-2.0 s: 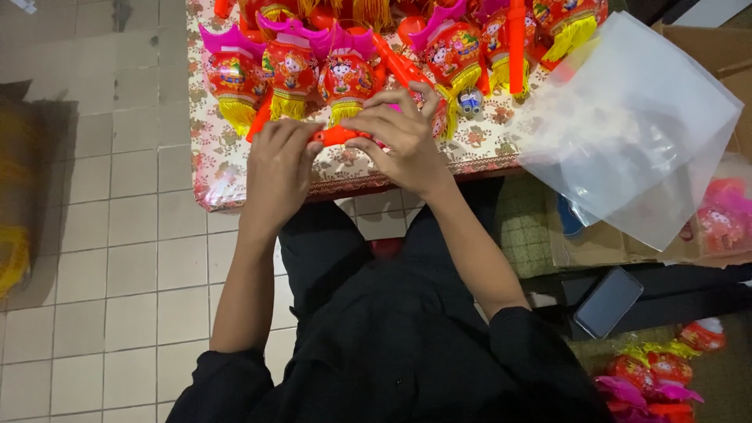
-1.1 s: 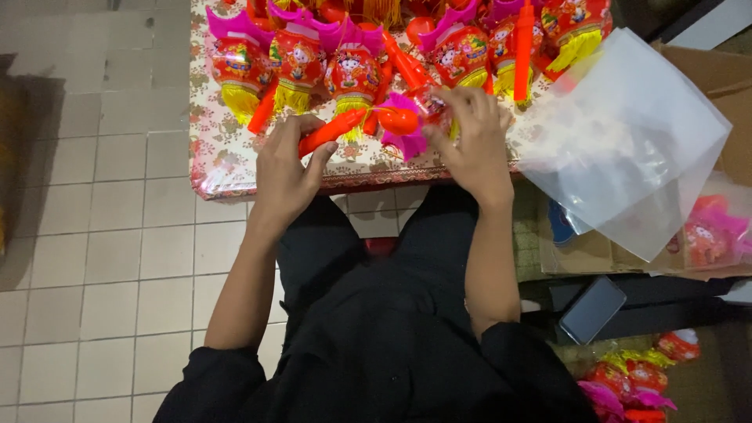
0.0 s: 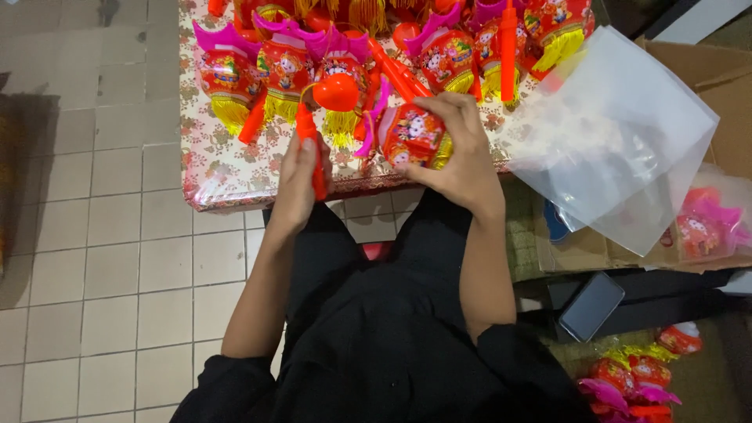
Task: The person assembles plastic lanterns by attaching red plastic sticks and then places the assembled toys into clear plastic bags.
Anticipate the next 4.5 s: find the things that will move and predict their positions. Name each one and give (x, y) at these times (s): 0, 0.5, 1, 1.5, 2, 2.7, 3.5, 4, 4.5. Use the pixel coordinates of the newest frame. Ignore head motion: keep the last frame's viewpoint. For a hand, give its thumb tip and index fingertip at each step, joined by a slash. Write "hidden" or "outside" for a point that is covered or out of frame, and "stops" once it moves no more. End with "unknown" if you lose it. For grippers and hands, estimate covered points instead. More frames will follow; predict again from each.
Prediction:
red toy lantern with pink top, yellow tassel and stick handle: (411, 135) (454, 129) (444, 138) (447, 149) (436, 150) (370, 151) (372, 130) (365, 150) (370, 152)
left hand: (305, 140)/(331, 137) (325, 189)/(324, 157) (319, 188)/(339, 170) (281, 167)/(308, 125) (328, 169)/(309, 125) (344, 180)/(335, 134) (341, 158)/(355, 177) (342, 165)/(347, 203) (352, 175)/(375, 164)
right hand: (394, 174)/(421, 105) (440, 158)/(482, 87) (429, 166)/(467, 99) (421, 181)/(478, 127) (416, 186)/(457, 132) (357, 230)/(398, 129) (367, 165)/(391, 111) (385, 172)/(389, 111) (385, 177)/(397, 121)

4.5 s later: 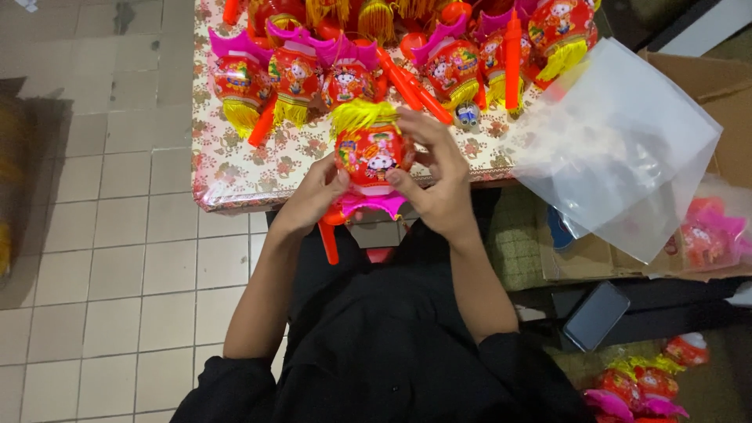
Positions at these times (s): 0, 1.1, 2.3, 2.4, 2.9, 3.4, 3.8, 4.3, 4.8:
red toy lantern with pink top, yellow tassel and stick handle: (371, 153) (379, 146) (331, 166) (328, 160) (336, 166) (404, 210) (422, 240) (413, 218) (391, 211)
clear plastic bag: (620, 148) (620, 150) (500, 223) (487, 206) (497, 231) (518, 212) (501, 227) (507, 217) (478, 245)
left hand: (353, 175)/(376, 166) (355, 159)/(382, 157) (325, 172)/(377, 167) (331, 170)/(383, 168) (348, 184)/(393, 197) (384, 219)/(416, 234) (414, 259)/(439, 267) (399, 257)/(415, 253) (397, 232)/(414, 214)
right hand: (386, 177)/(398, 123) (559, 170)/(562, 162) (487, 213)/(510, 208) (621, 173)/(623, 142) (635, 145)/(645, 120) (617, 131)/(600, 95) (601, 143)/(592, 100) (592, 86)/(573, 62) (618, 58)/(576, 51)

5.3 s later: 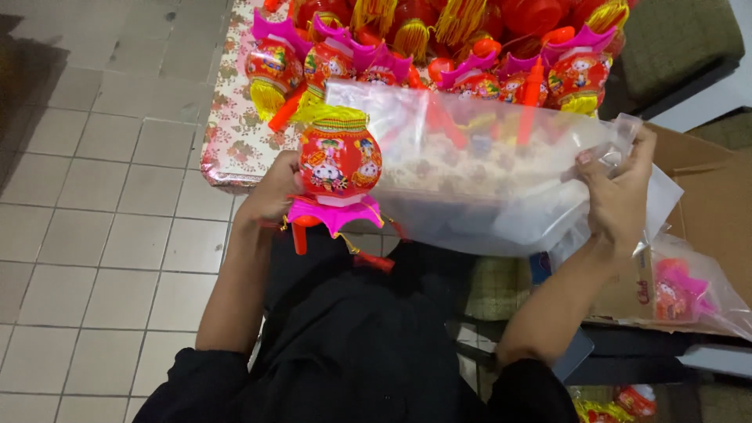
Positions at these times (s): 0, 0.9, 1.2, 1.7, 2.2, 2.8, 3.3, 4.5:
red toy lantern with pink top, yellow tassel and stick handle: (338, 159) (411, 179) (400, 166) (408, 198) (388, 181) (334, 247) (367, 198) (372, 136)
clear plastic bag: (476, 170) (505, 235) (488, 229) (475, 211) (474, 193) (449, 213) (442, 176) (435, 182)
left hand: (336, 199)/(349, 166) (372, 196)/(381, 204) (374, 183)/(381, 192) (392, 226)/(378, 176) (377, 209)/(356, 176) (323, 253)/(332, 225) (359, 223)/(338, 187) (354, 179)/(338, 134)
right hand: (581, 148)/(615, 131) (415, 214)/(425, 203) (458, 177)/(454, 184) (461, 185)/(479, 181) (461, 195)/(453, 191) (474, 162)/(486, 144) (397, 182)/(385, 177) (417, 165)/(408, 138)

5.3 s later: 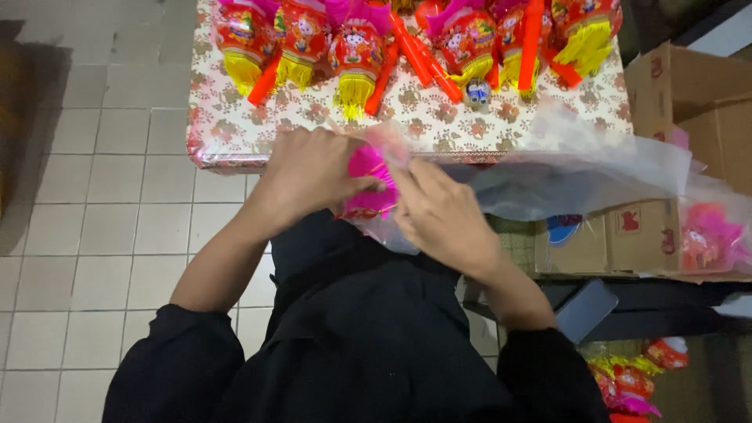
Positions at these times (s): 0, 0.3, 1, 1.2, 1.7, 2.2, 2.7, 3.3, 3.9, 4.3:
red toy lantern with pink top, yellow tassel and stick handle: (374, 170) (377, 174) (379, 151) (387, 164) (385, 170) (399, 161) (404, 221) (378, 228) (396, 216) (382, 219)
clear plastic bag: (405, 194) (410, 205) (418, 207) (413, 218) (443, 222) (463, 194) (424, 243) (398, 216) (405, 193) (406, 209)
left hand: (375, 188)/(353, 162) (391, 150)/(371, 128) (389, 119)/(381, 104) (400, 134)/(418, 109) (392, 157)/(413, 142) (410, 190)/(402, 186) (384, 203)/(380, 199) (356, 236)/(324, 211) (325, 204)/(323, 197) (315, 217)/(316, 219)
right hand: (404, 201)/(391, 174) (390, 180)/(389, 134) (399, 166)/(431, 87) (413, 162)/(434, 97) (396, 175)/(406, 128) (427, 174)/(433, 117) (425, 139)/(415, 132) (437, 245)/(457, 221) (495, 174)/(493, 172) (496, 238)/(497, 221)

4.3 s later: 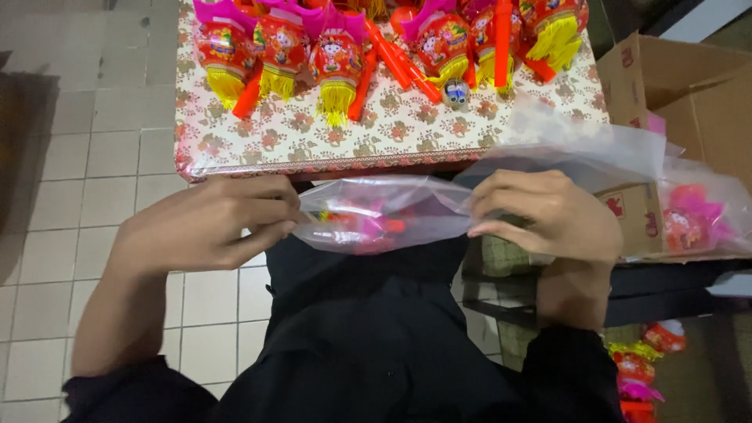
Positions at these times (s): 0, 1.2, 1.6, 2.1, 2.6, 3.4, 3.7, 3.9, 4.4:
red toy lantern with pink top, yellow tassel and stick handle: (358, 226) (295, 235) (345, 182) (332, 179) (334, 198) (343, 179) (321, 159) (346, 127) (360, 118)
clear plastic bag: (382, 214) (306, 159) (389, 115) (362, 116) (341, 137) (369, 165) (353, 138) (369, 117) (391, 110)
left hand: (291, 227)/(293, 230) (175, 90)/(191, 121) (335, 163)/(295, 85) (281, 108)/(282, 110) (279, 146)/(281, 113) (261, 108)/(269, 105) (243, 80)/(251, 80) (283, 136)/(293, 82) (337, 154)/(281, 86)
right hand: (473, 237)/(472, 220) (366, 162)/(365, 163) (468, 110)/(456, 113) (428, 160)/(449, 111) (451, 161)/(464, 122) (509, 126)/(505, 127) (409, 189)/(441, 115) (431, 157)/(457, 104) (438, 153)/(459, 108)

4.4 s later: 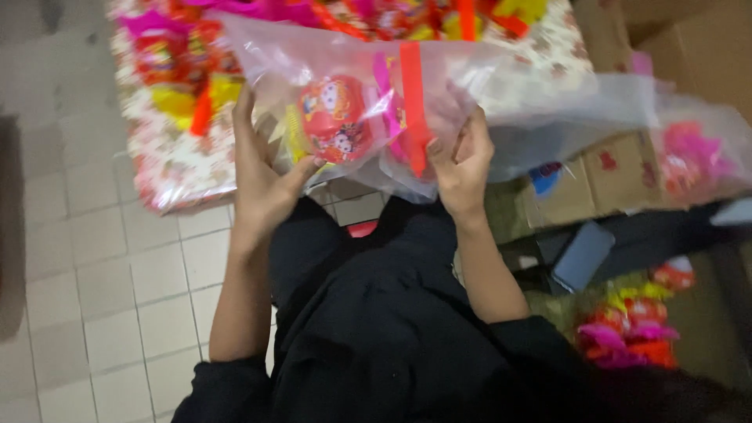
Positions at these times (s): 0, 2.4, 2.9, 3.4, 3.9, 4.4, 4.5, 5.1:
red toy lantern with pink top, yellow tassel and stick handle: (336, 118) (646, 200) (598, 195) stops
clear plastic bag: (370, 106) (646, 193) (584, 159) stops
red toy lantern with pink top, yellow tassel and stick handle: (271, 105) (271, 105) (271, 105) (286, 104) (300, 109) (256, 113) (264, 124) (318, 166)
left hand: (320, 154)/(253, 85) (482, 76)/(504, 76) (222, 96)/(223, 92) (324, 124)/(278, 81) (315, 137)/(270, 89) (230, 136)/(192, 81) (249, 151)/(207, 90) (225, 161)/(213, 135)
right hand: (426, 145)/(446, 94) (646, 191)/(715, 177) (577, 187)/(642, 181) (373, 175)/(396, 140) (332, 110)/(373, 56) (354, 76)/(347, 71) (345, 81)/(336, 75) (343, 112)/(331, 90)

